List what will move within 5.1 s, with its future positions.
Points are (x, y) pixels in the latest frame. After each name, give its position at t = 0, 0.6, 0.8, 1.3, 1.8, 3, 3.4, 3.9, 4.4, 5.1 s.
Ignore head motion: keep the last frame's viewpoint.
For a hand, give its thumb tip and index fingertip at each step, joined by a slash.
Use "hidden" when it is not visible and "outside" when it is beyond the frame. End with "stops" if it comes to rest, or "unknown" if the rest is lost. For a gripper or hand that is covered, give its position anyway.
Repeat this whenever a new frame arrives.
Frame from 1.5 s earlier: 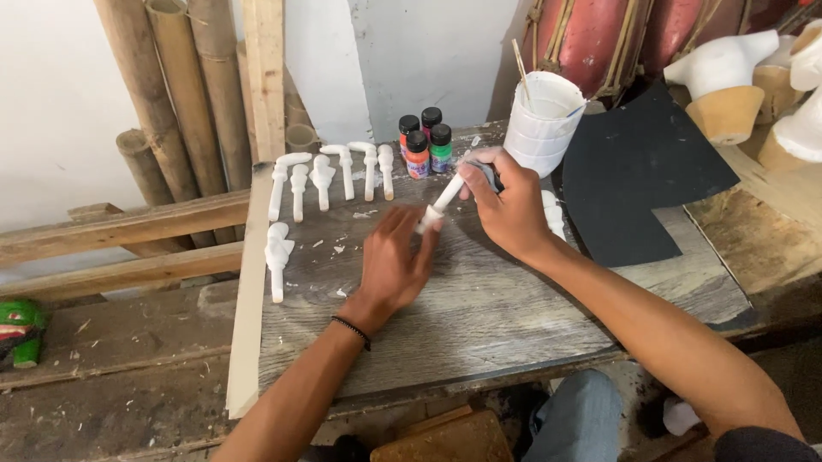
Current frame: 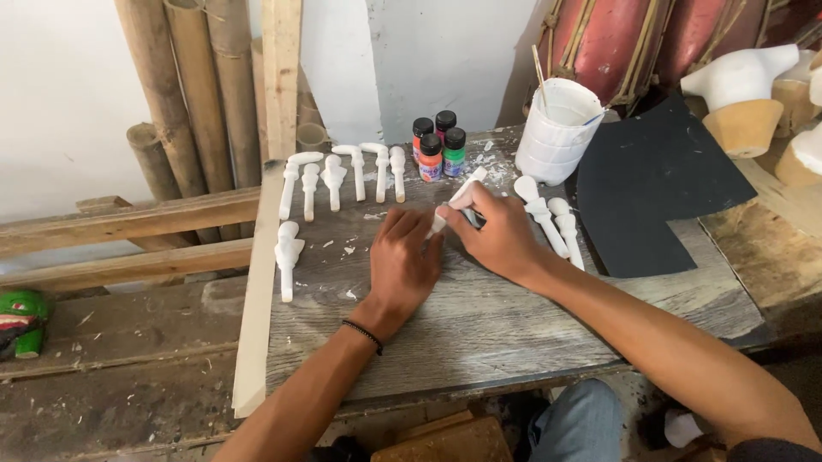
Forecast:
small folded gray sandpaper: (471, 216) (491, 190) (474, 209) (465, 216) (481, 192) (477, 201) (465, 219) (473, 206) (474, 208) (465, 221)
left hand: (439, 231)/(437, 222) (441, 229)/(437, 216) (443, 232)/(437, 219) (439, 230)/(435, 217) (446, 225)/(435, 211) (443, 220)/(447, 246) (439, 226)/(451, 242) (443, 230)/(452, 243) (442, 229)/(447, 249) (440, 229)/(445, 247)
right hand: (437, 207)/(453, 207) (467, 177)/(480, 184) (451, 202)/(460, 204) (435, 211)/(449, 209) (454, 182)/(468, 183) (450, 198)/(456, 205) (434, 216)/(442, 215) (449, 202)/(452, 200) (449, 206)/(458, 202) (445, 217)/(458, 215)

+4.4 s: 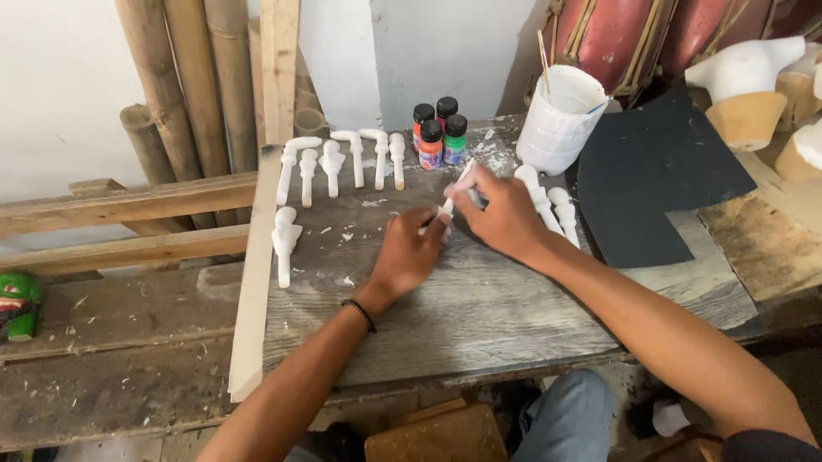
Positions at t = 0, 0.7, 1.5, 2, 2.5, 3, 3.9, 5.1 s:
left hand: (442, 217)/(447, 237) (441, 217)/(445, 236) (443, 216)/(452, 238) (446, 217)/(450, 236) (447, 217)/(455, 234) (442, 213)/(450, 232) (445, 215)/(451, 225) (442, 213)/(444, 220)
right hand: (450, 194)/(459, 190) (446, 205)/(459, 203) (449, 197)/(458, 197) (463, 178)/(470, 182) (456, 190)/(462, 189) (446, 197)/(458, 195) (454, 193)/(461, 194) (452, 182)/(462, 181)

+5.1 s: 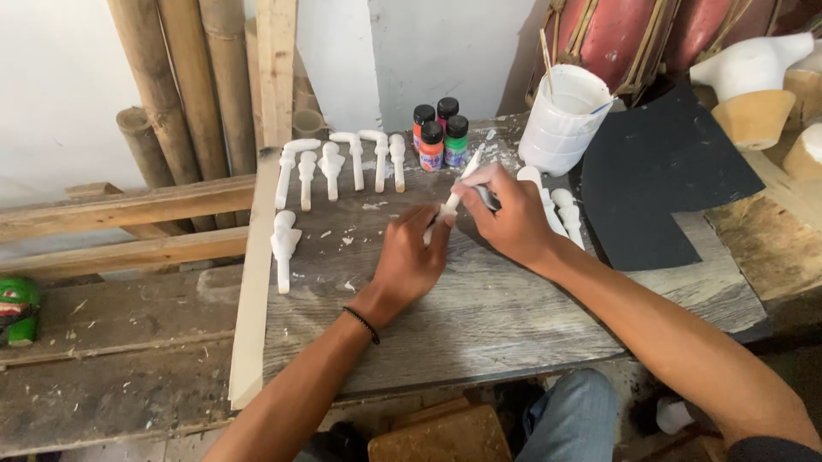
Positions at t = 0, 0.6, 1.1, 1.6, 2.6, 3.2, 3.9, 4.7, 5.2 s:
small folded gray sandpaper: (484, 194) (496, 184) (474, 206) (485, 196) (500, 184) (481, 208) (496, 189) (475, 206) (479, 194)
right hand: (455, 187)/(464, 186) (467, 172)/(489, 165) (446, 204)/(465, 201) (451, 195)/(474, 194) (471, 174)/(492, 177) (450, 205)/(464, 204) (469, 179)/(488, 183) (447, 199)/(464, 201) (453, 188)/(474, 190)

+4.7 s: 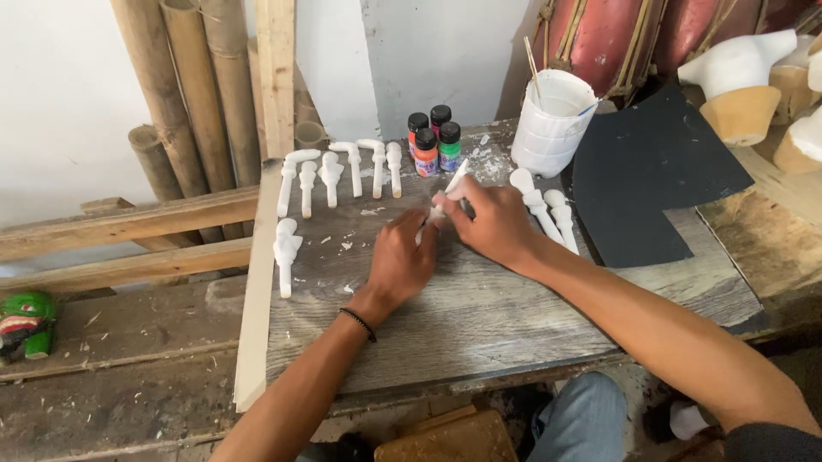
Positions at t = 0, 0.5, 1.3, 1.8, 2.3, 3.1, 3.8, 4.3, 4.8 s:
white carved puppet arm: (442, 203) (442, 205) (442, 203) (440, 203) (440, 195) (426, 192) (428, 206) (430, 206) (417, 201)
small folded gray sandpaper: (465, 205) (468, 194) (460, 209) (466, 201) (503, 160) (488, 171) (495, 176) (481, 158) (476, 172)
left hand: (433, 221)/(433, 228) (433, 222)/(433, 227) (432, 222)/(429, 230) (436, 218)/(432, 229) (431, 215)/(430, 209) (428, 209)/(423, 182) (427, 217)/(426, 215) (433, 221)/(425, 220) (418, 209)/(418, 215)
right hand: (438, 200)/(454, 201) (444, 189)/(464, 191) (433, 205)/(450, 204) (442, 196)/(462, 197) (482, 150)/(494, 149) (469, 165)/(470, 157) (478, 164)/(480, 157) (478, 157)/(473, 136) (481, 169)/(458, 158)

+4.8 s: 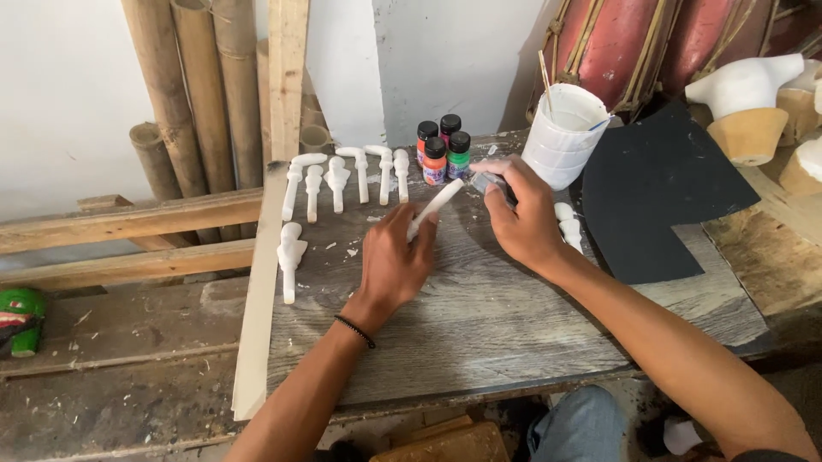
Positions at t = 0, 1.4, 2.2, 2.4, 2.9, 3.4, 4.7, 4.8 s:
white carved puppet arm: (428, 210) (423, 201) (422, 208) (427, 210) (451, 215) (452, 224) (453, 218) (450, 214)
small folded gray sandpaper: (489, 184) (449, 210) (456, 211) (463, 198) (477, 219) (492, 198) (484, 214) (472, 229)
left hand: (428, 219)/(428, 224) (434, 216)/(435, 194) (438, 217)/(432, 194) (436, 211)/(433, 190) (462, 243)/(458, 205) (458, 238)/(466, 215) (451, 235)/(463, 202) (450, 241)/(460, 205)
right hand: (494, 181)/(472, 169) (456, 221)/(458, 245) (449, 217)/(446, 215) (466, 199)/(466, 202) (451, 215)/(474, 216) (470, 190)/(502, 223) (462, 209)/(493, 239) (452, 226)/(481, 244)

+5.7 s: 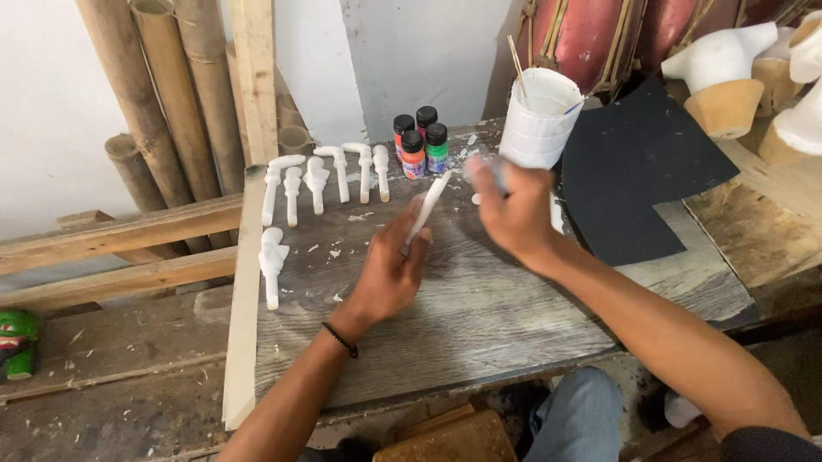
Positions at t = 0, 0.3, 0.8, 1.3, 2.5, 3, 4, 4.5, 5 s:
small folded gray sandpaper: (493, 175) (455, 209) (450, 218) (448, 215) (459, 203) (457, 211) (460, 206) (465, 198) (474, 187)
left hand: (425, 232)/(428, 203) (432, 234)/(443, 215) (430, 236)/(440, 220) (432, 232)/(435, 205) (433, 233)/(436, 201) stops
right hand: (473, 159)/(496, 202) (427, 204)/(458, 226) (427, 212)/(451, 233) (420, 209)/(453, 232) (431, 194)/(458, 224) (433, 205)/(457, 231) (435, 202)/(462, 229) (441, 193)/(467, 221) (455, 178)/(480, 212)

